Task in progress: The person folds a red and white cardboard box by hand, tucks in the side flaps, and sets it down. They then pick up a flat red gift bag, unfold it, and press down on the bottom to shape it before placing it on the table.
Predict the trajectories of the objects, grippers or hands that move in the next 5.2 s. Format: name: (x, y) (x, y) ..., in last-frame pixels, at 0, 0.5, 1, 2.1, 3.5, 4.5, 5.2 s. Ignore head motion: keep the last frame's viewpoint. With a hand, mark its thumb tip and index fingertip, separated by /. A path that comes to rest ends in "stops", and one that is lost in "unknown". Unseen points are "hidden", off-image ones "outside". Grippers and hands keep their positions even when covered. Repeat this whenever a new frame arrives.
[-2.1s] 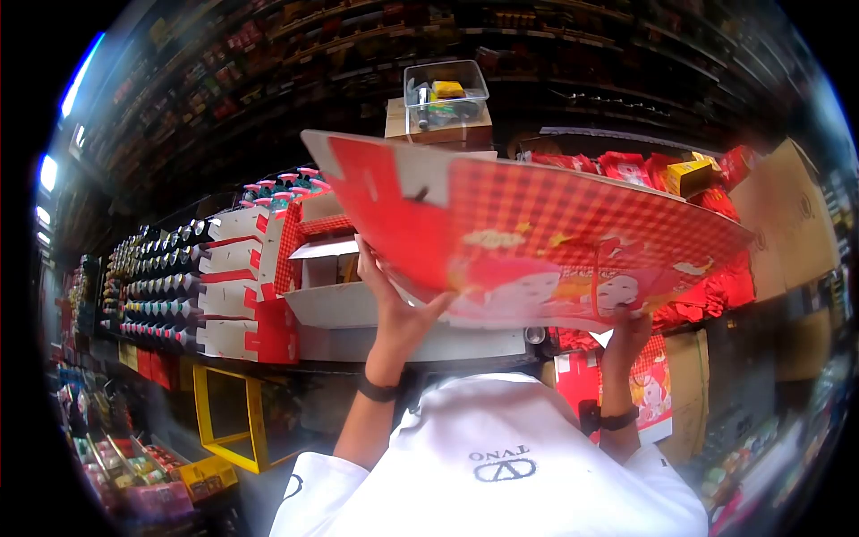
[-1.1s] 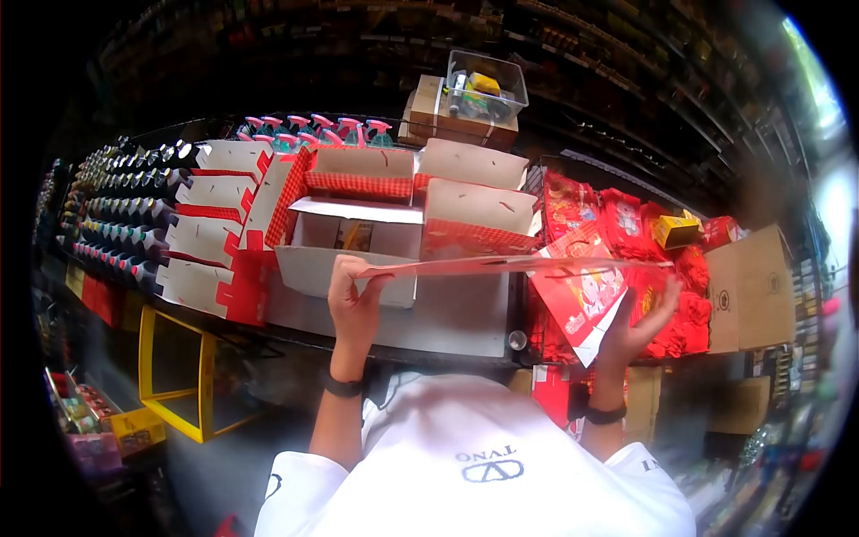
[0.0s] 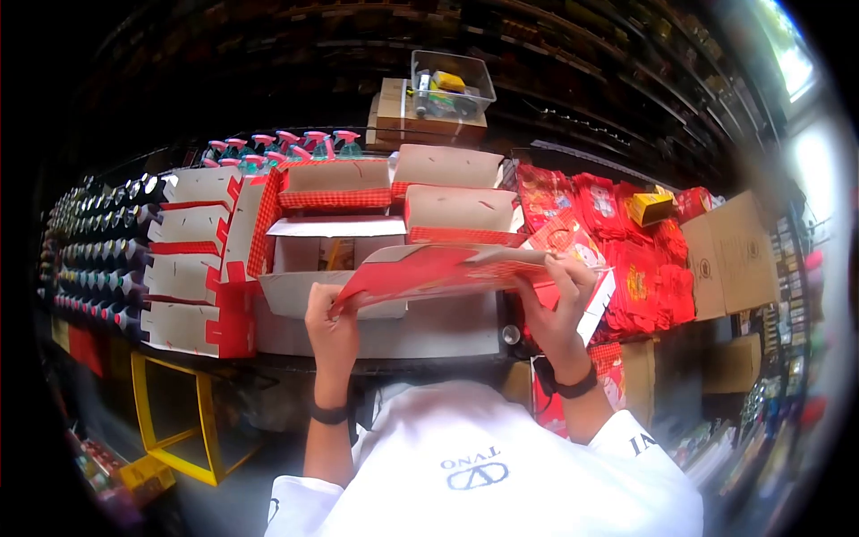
red and white cardboard gift box: (450, 270) (498, 289) (549, 289) (519, 310) (495, 316) stops
left hand: (360, 292)/(353, 294) (421, 292)/(423, 286) (521, 335)/(535, 242) (529, 338)/(552, 281) (489, 357)/(500, 333) (485, 357)/(496, 340) (496, 349)/(505, 338)
right hand: (517, 277)/(542, 257) (552, 305)/(563, 293) (592, 312)/(596, 306) (540, 329)/(547, 294) (521, 346)/(513, 333) (537, 346)/(530, 334) (532, 343)/(523, 335)

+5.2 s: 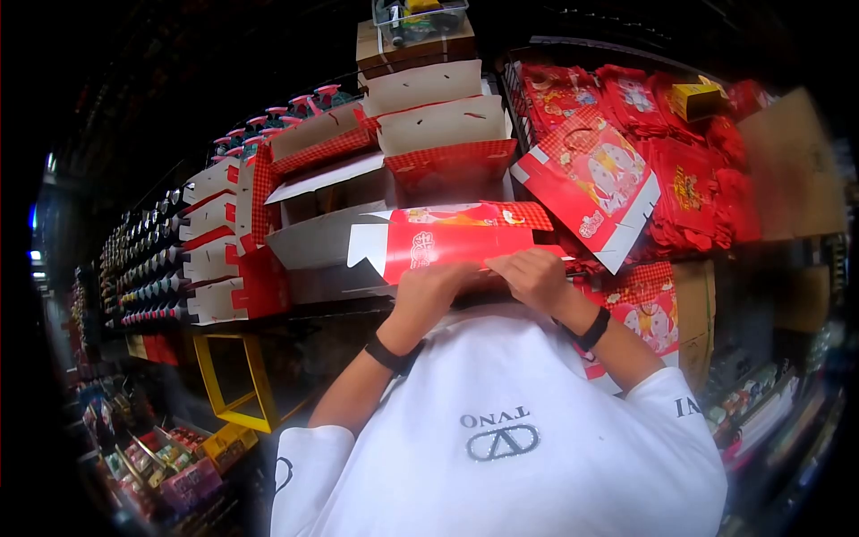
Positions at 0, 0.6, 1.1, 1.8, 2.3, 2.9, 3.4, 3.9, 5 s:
red and white cardboard gift box: (459, 243) (465, 247) (458, 247) (467, 257) (467, 255) (463, 269) (458, 269) (449, 243) (480, 172)
left hand: (459, 280)/(468, 267) (413, 270)/(420, 264) (454, 281)/(467, 267) (442, 242)/(436, 224) (443, 242)/(441, 237) (445, 259)/(445, 250) (416, 260)/(418, 255) (388, 232)/(387, 228) (393, 227)/(321, 178)
right hand: (508, 270)/(492, 261) (516, 277)/(516, 272) (504, 270)/(501, 260) (512, 289)/(500, 273) (504, 280)/(494, 264) (487, 247)/(491, 241) (486, 250)/(484, 243) (575, 214)/(581, 200) (566, 207)/(558, 190)

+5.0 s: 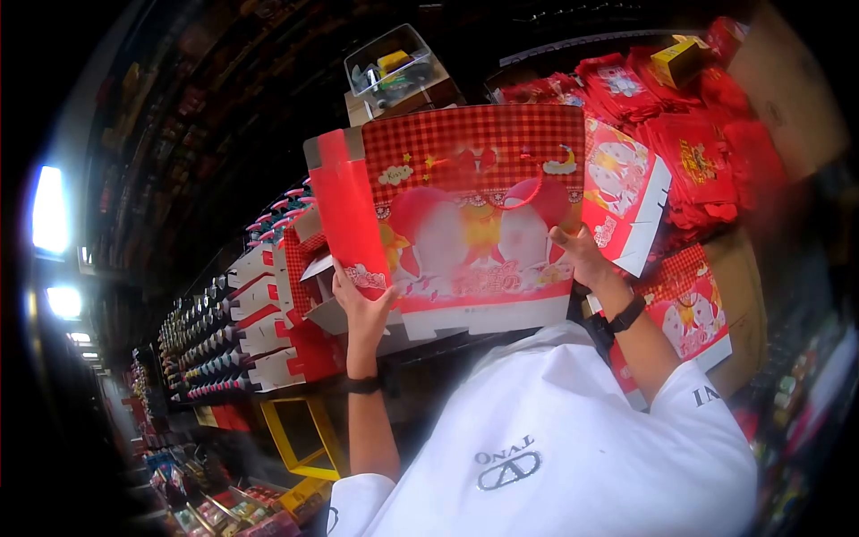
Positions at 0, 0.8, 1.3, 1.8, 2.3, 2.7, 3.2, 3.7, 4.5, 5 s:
red and white cardboard gift box: (463, 222) (462, 215) (438, 222) (398, 243) (413, 234) (414, 227) (403, 254) (394, 255) (378, 271) (449, 251)
left hand: (402, 288)/(331, 259) (376, 322)/(382, 311) (359, 331)/(373, 320) (340, 314)/(355, 308) (369, 301)/(385, 291) (358, 318)/(370, 305) (350, 350)/(357, 330) (343, 332)/(360, 317) (329, 363)/(323, 356) (400, 357)/(397, 341)
right hand: (551, 232)/(545, 215) (575, 235)/(559, 229) (527, 249)/(514, 224) (515, 253)/(456, 224) (506, 269)/(474, 227) (528, 314)/(511, 223) (545, 310)/(535, 224) (540, 338)/(513, 261) (453, 290)/(452, 242) (525, 273)/(514, 229)

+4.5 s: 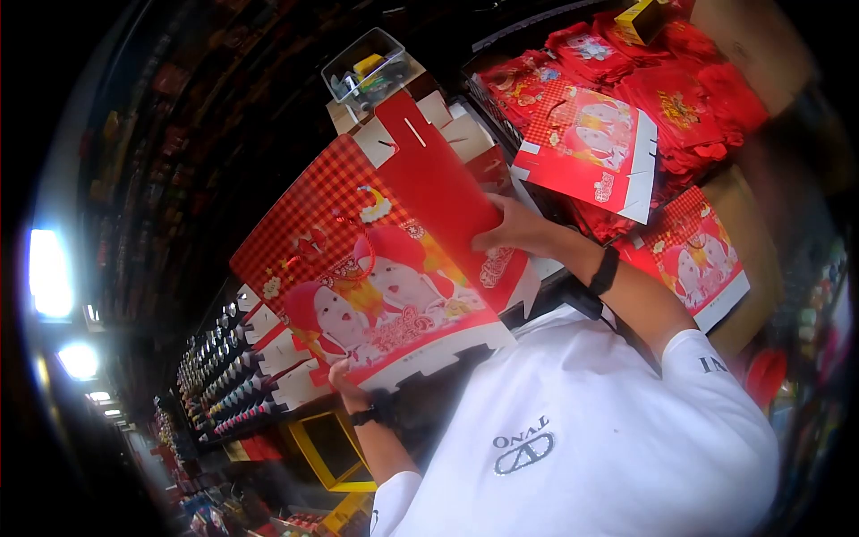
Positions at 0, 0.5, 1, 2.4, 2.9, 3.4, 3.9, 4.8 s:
red and white cardboard gift box: (389, 255) (460, 209) (469, 236) (504, 296) (507, 295) (499, 297) (506, 298) (500, 305)
left hand: (353, 364)/(345, 357) (425, 341)/(418, 326) (412, 294)/(397, 273) (482, 284)/(480, 282) (491, 277)/(491, 275) (455, 293)/(457, 290) (482, 284)/(482, 281) (465, 294)/(465, 290)
right hand: (469, 249)/(460, 208) (538, 216)/(519, 177) (546, 226)/(525, 188) (512, 271)/(507, 269) (525, 265)/(527, 258) (526, 265)/(524, 258) (527, 266)/(523, 257) (506, 278)/(500, 271)

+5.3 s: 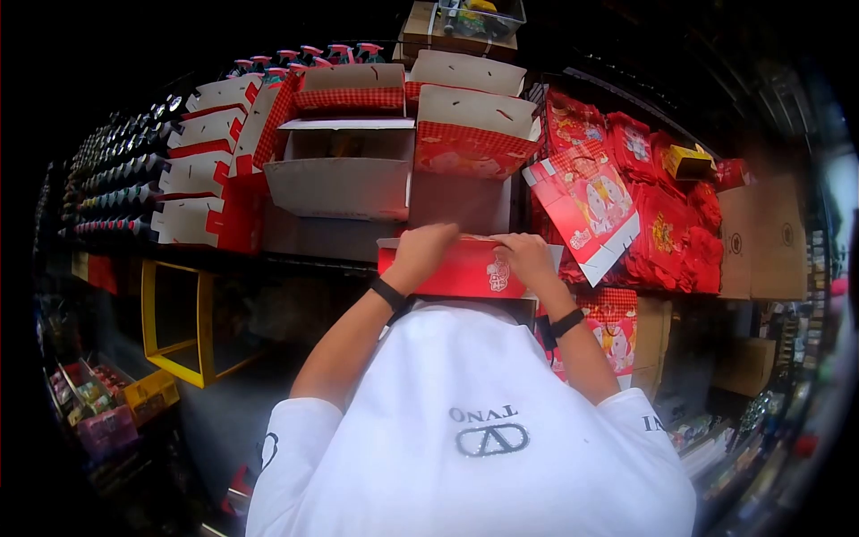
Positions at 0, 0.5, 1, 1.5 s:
red and white cardboard gift box: (463, 266) (459, 261) (471, 253) (473, 238)
left hand: (450, 239)/(451, 237) (420, 232)/(419, 226) (451, 290)/(472, 241) (451, 268)/(469, 244)
right hand: (499, 248)/(493, 239) (507, 245)/(508, 239) (507, 237)/(510, 223) (500, 269)/(493, 247)

